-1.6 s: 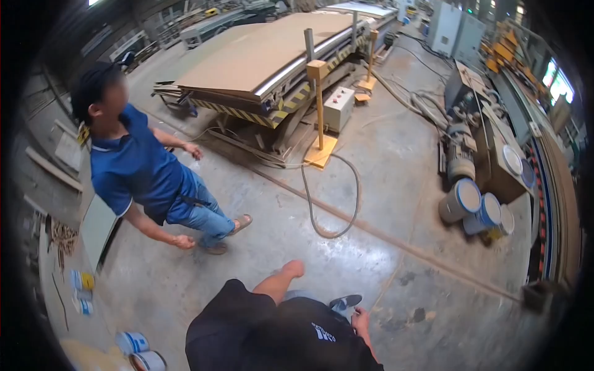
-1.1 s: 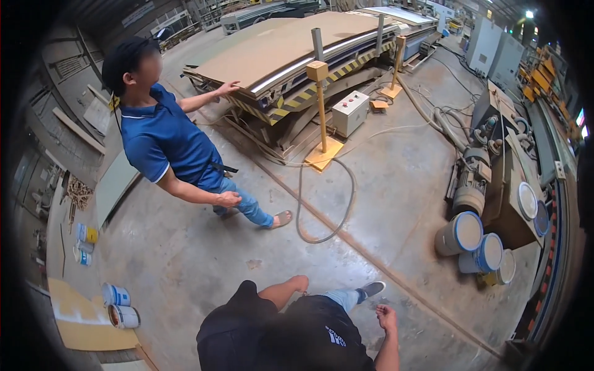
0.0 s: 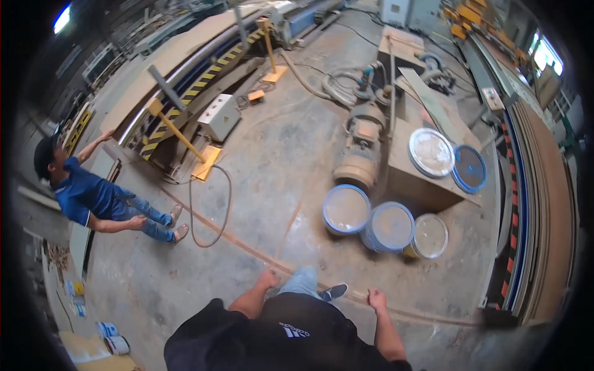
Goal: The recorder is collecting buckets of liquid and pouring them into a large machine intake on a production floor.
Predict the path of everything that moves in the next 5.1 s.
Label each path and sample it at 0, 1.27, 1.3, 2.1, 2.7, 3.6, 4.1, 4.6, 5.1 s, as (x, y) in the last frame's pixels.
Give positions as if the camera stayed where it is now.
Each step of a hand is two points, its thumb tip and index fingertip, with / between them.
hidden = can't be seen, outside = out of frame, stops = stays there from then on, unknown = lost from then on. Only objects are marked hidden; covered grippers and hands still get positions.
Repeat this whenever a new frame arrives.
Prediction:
dusty lid with bright blue rim: (346, 209) (346, 209) (346, 209) (346, 209) (346, 209) (350, 202) (350, 195) (350, 192) (390, 193)
left hand: (284, 276)/(278, 273) (312, 285)/(309, 291) (315, 287)/(312, 293) (327, 265)/(321, 267) (328, 231)/(324, 226) (326, 207)/(324, 210) (324, 212)/(321, 212) (316, 221)/(311, 219) (355, 218)/(352, 213)
right hand: (372, 290)/(372, 295) (373, 231)/(375, 232) (373, 233)/(375, 233) (387, 230)/(391, 232) (387, 242)/(390, 243) (367, 201)/(370, 198) (368, 197)/(370, 193) (371, 212)/(373, 207) (417, 229)/(420, 225)

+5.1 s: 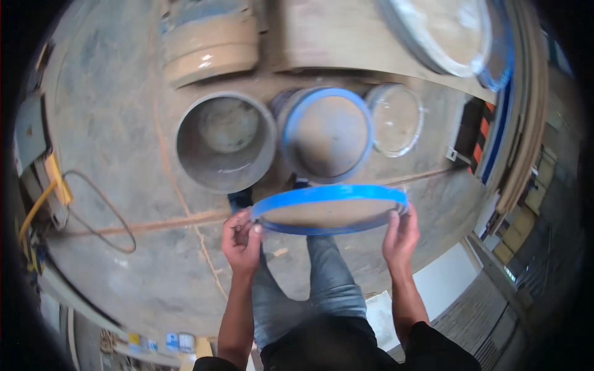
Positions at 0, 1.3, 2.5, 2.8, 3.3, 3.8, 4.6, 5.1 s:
dusty lid with bright blue rim: (329, 210) (465, 40) stops
dusty lid with pale blue rim: (329, 135) (329, 135) (364, 173) (329, 135) (327, 135) (414, 180) (431, 24) outside
dusty lid with white rim: hidden hidden (317, 129) (317, 129) (318, 132) (399, 168) hidden hidden
left hand: (253, 228)/(240, 213) (307, 162)/(290, 161) (340, 206)/(326, 195) (313, 170)/(302, 169) (312, 170)/(299, 166) (387, 214)/(359, 201) outside (192, 228)/(202, 215)
right hand: (395, 214)/(402, 201) (397, 121)/(401, 114) (403, 157)/(407, 144) (355, 103)/(364, 89) (344, 107)/(352, 95) (445, 158)/(442, 146) (515, 35)/(503, 27) (383, 178)/(376, 177)

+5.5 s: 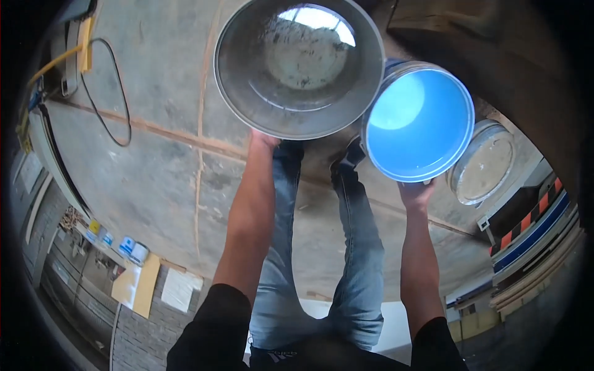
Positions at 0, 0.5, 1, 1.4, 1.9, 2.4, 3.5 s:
gray bucket with orange label: (299, 63) (315, 61) (369, 51) (350, 71) (219, 108) (229, 121) (150, 141)
blue and white ABL bucket: (417, 122) (417, 122) (417, 122) (417, 122) (419, 128) (430, 131) (441, 138)
left hand: (256, 103)/(278, 97) (227, 119)/(247, 116) (255, 83)/(287, 108) (217, 95)/(224, 137) (151, 149)/(156, 179) (147, 159)/(156, 188) (171, 141)/(179, 165)
right hand: (437, 173)/(418, 162) (439, 172)/(425, 161) (420, 167)/(415, 164) (419, 169)/(415, 166) (427, 174)/(420, 170) (437, 185)/(423, 180) (468, 145)/(460, 165)

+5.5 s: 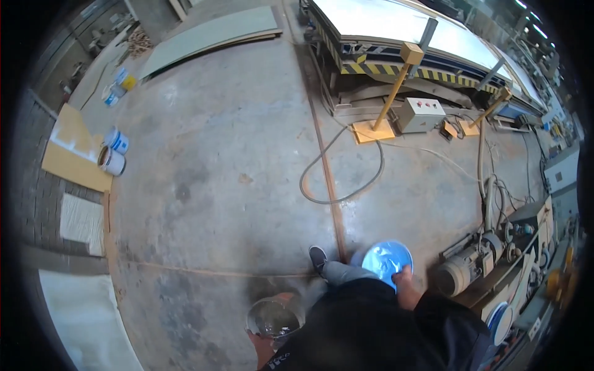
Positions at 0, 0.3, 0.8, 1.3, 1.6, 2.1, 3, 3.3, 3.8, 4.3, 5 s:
gray bucket with orange label: (276, 316) (234, 286) (175, 215) (156, 141) (160, 102) (174, 56) (196, 12) (203, 5) outside outside outside
blue and white ABL bucket: (385, 264) (345, 217) (265, 151) (234, 100) (232, 76) (225, 42) (236, 7) (242, 2) (253, 0) outside outside
left hand: (249, 327)/(259, 324) (211, 297)/(222, 297) (154, 223)/(164, 222) (137, 142)/(146, 148) (146, 102)/(152, 107) (165, 57)/(169, 58) (186, 12)/(189, 12) (198, 4)/(201, 5) outside outside outside
right hand: (405, 266)/(404, 269) (363, 213)/(360, 216) (285, 137)/(284, 142) (245, 94)/(242, 95) (240, 71)/(239, 73) (230, 39)/(231, 39) (241, 4)/(239, 5) outside outside outside outside

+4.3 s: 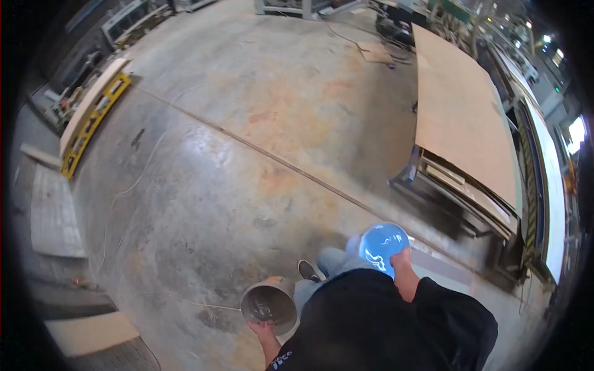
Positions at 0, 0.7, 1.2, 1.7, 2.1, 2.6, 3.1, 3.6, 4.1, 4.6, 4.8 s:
gray bucket with orange label: (269, 308) (236, 199) (263, 107) (292, 64) (310, 47) (330, 37) (342, 28) (349, 25) (354, 27) stops
blue and white ABL bucket: (382, 248) (349, 177) (355, 118) (358, 80) (371, 65) (380, 55) (384, 41) (387, 35) (390, 28) (388, 16) (389, 10)
left hand: (244, 320)/(251, 316) (212, 177)/(222, 183) (250, 85)/(258, 88) (286, 44)/(291, 48) (307, 29)/(310, 32) (325, 20)/(327, 23) (341, 14)/(342, 16) (350, 13)/(350, 14) (356, 16)/(355, 17) (357, 17)/(354, 19) (372, 21)/(369, 23)
right hand: (394, 250)/(396, 246) (361, 180)/(360, 182) (367, 121)/(364, 121) (367, 84)/(366, 83) (376, 66)/(375, 66) (381, 56)/(379, 56) (388, 43)/(385, 40) (391, 35)/(389, 34) (394, 27)/(393, 27) (391, 15)/(391, 15) (392, 9)/(393, 9)

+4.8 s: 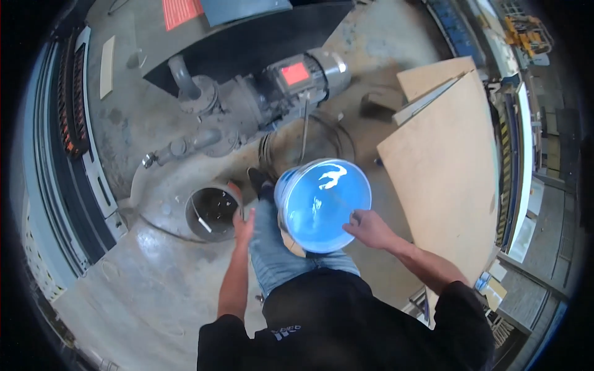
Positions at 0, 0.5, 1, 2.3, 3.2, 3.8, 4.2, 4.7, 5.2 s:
blue and white ABL bucket: (324, 205) (331, 159) (341, 39) outside outside outside outside (234, 340) (261, 292)
left hand: (251, 207)/(240, 205) (270, 174)/(286, 170) (272, 90)/(285, 78) (331, 28)/(334, 31) outside outside (235, 120)/(256, 84) (298, 366)/(290, 357) (268, 320)/(270, 317)
right hand: (350, 223)/(361, 224) (395, 200)/(423, 192) (429, 7)/(438, 7) outside outside outside unknown

